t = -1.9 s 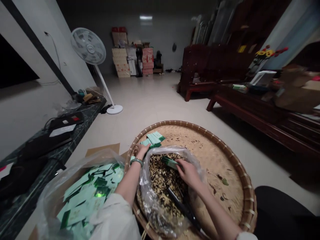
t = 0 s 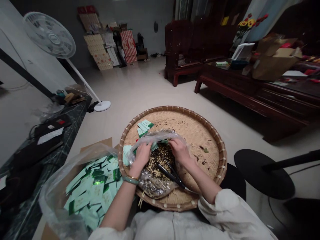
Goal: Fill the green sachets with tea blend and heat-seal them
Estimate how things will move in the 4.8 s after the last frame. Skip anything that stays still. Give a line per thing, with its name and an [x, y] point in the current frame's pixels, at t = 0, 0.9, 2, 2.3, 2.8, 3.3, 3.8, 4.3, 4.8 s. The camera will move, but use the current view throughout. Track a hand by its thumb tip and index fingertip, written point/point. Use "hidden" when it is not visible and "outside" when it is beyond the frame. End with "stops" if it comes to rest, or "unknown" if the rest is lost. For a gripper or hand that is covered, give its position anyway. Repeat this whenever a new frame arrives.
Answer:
green tea sachet: hidden [167, 158] [162, 170] [164, 171] [164, 171] [160, 178] [154, 174] [141, 171] [142, 171]
bunch of empty green sachets: [151, 144] [144, 148] stops
left hand: [150, 149]/[152, 141] [157, 157]/[150, 143] [157, 170]/[159, 170] [156, 171]/[158, 171] [158, 174]/[159, 164] [161, 182]/[163, 170] [154, 178]/[153, 169] [146, 176]/[139, 165] [148, 173]/[142, 163]
right hand: [170, 144]/[167, 145] [171, 156]/[169, 160] [165, 170]/[165, 173] [168, 171]/[168, 174] [167, 168]/[164, 176] [162, 176]/[169, 186] [167, 160]/[163, 162] [155, 165]/[149, 159] [156, 160]/[154, 157]

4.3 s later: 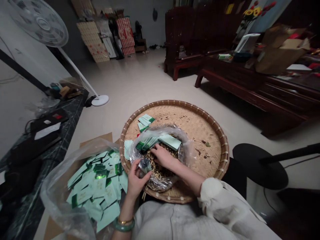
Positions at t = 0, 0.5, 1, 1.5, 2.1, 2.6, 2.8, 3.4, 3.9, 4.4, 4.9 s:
green tea sachet: [145, 166] [146, 166] [154, 160] [155, 162] [150, 160] [149, 160] [149, 160] [149, 160] [153, 160] [154, 163] [155, 164]
left hand: [150, 171]/[142, 160] [152, 168]/[146, 158] [157, 164]/[153, 154] [157, 165]/[154, 154] [154, 162]/[148, 153] unknown
right hand: [157, 160]/[151, 154] [159, 155]/[157, 152] [167, 155]/[163, 152] [163, 161]/[154, 156] [164, 161]/[160, 163] [156, 170]/[152, 159] [156, 168]/[152, 160] [163, 158]/[161, 155] [161, 157]/[156, 154] [158, 173]/[155, 161] [160, 171]/[159, 169]

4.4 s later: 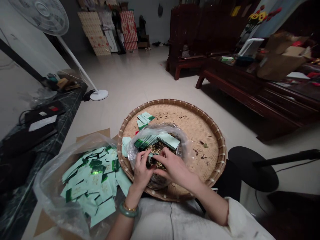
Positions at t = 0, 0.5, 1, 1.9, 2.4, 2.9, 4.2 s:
right hand: [155, 171]/[153, 159] [157, 169]/[157, 167] [158, 163]/[158, 163] [163, 162]/[160, 163] [159, 161]/[158, 161] [158, 164]/[157, 162] [157, 163]/[155, 155]

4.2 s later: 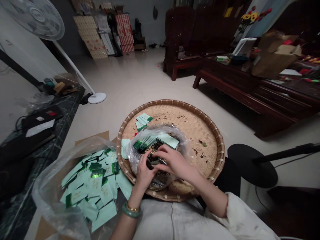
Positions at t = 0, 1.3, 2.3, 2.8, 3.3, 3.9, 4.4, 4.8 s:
black handheld heat sealer: hidden [178, 173] [178, 173] [178, 173] [178, 173] [168, 165] [167, 158] [165, 156]
green tea sachet: [151, 161] [158, 163] [156, 163] [163, 169] [161, 165] [151, 161] [155, 166] [155, 166]
left hand: [156, 163]/[151, 151] [157, 155]/[156, 152] [159, 166]/[160, 164] [165, 170]/[164, 164] [168, 169]/[165, 165] [159, 163]/[157, 161] [162, 171]/[160, 169] [163, 172]/[161, 172]
right hand: [156, 164]/[154, 156] [157, 153]/[161, 156] [157, 164]/[156, 164] [158, 155]/[160, 157] [162, 150]/[161, 151] [171, 168]/[169, 154] [166, 162]/[163, 155] [164, 159]/[162, 160]

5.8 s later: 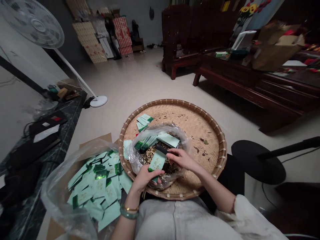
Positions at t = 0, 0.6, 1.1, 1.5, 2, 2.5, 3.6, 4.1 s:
black handheld heat sealer: [166, 153] [166, 153] [167, 159] [167, 161] [167, 165] stops
green tea sachet: [157, 163] [156, 166] [151, 161] [160, 169] [116, 155] [101, 161] stops
green tea sachet: hidden hidden hidden hidden hidden [165, 141] [148, 149] [148, 152]
left hand: [164, 170]/[162, 170] [153, 158]/[159, 160] [147, 157]/[154, 158] [158, 163]/[163, 165] [112, 163]/[127, 149] [131, 158]/[140, 151] [146, 156]/[143, 162] [147, 158]/[143, 162]
right hand: [165, 155]/[164, 156] [164, 155]/[166, 159] [166, 164]/[167, 156] [164, 151]/[162, 154] [169, 145]/[167, 141] [170, 143]/[170, 146] [166, 153]/[162, 145] [168, 145]/[169, 141]

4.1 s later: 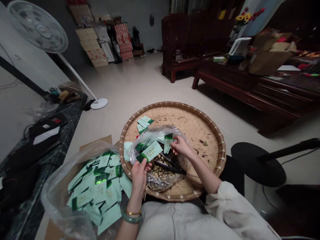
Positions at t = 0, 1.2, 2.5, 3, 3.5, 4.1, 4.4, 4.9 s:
green tea sachet: [150, 153] [152, 157] [155, 159] [154, 158] [154, 158] [155, 155] [155, 160] [151, 161]
left hand: [148, 159]/[144, 163] [153, 161]/[151, 160] [159, 162]/[158, 160] [158, 162]/[157, 159] [148, 159]/[150, 165] [152, 161]/[144, 149] [154, 164]/[155, 153] [151, 165]/[151, 158]
right hand: [169, 146]/[170, 143] [163, 152]/[160, 144] [165, 153]/[160, 147] [165, 153]/[159, 148] [162, 154]/[163, 158] [160, 152]/[161, 159] [157, 156]/[160, 165] [163, 152]/[160, 156]

